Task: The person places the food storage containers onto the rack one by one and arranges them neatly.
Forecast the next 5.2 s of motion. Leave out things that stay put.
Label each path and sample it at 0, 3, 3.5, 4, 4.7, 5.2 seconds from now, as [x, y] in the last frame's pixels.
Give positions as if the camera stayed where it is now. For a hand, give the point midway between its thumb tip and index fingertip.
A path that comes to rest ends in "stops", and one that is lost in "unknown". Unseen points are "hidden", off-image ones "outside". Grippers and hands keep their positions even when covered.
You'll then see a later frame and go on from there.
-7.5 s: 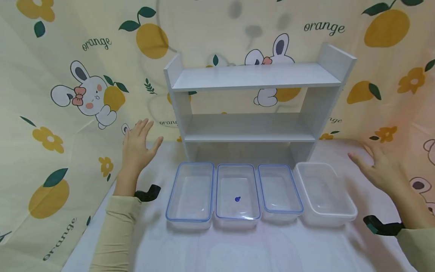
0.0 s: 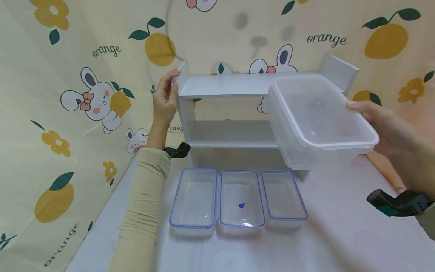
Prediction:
clear container with white lid: [319, 121] [277, 75] [275, 75] [274, 75] [272, 75] [269, 74]
right hand: [344, 108] [306, 55] unknown

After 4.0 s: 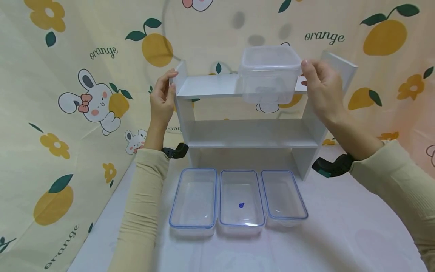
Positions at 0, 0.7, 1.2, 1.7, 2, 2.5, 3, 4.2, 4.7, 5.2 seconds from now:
clear container with white lid: [271, 74] [269, 74] [266, 73] [255, 73] [248, 73] [236, 73] [233, 73] [222, 70] stops
right hand: [305, 63] [297, 67] [296, 70] [285, 68] [276, 69] [263, 70] [258, 79] [247, 92] [255, 108] [266, 125]

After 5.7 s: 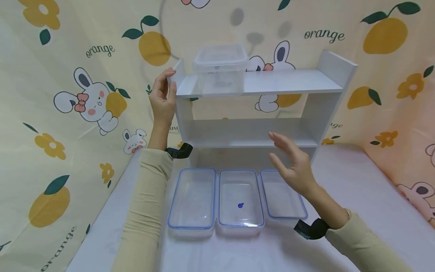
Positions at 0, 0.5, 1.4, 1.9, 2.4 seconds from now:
right hand: [276, 146] [285, 168] [296, 179] [302, 182] [304, 189]

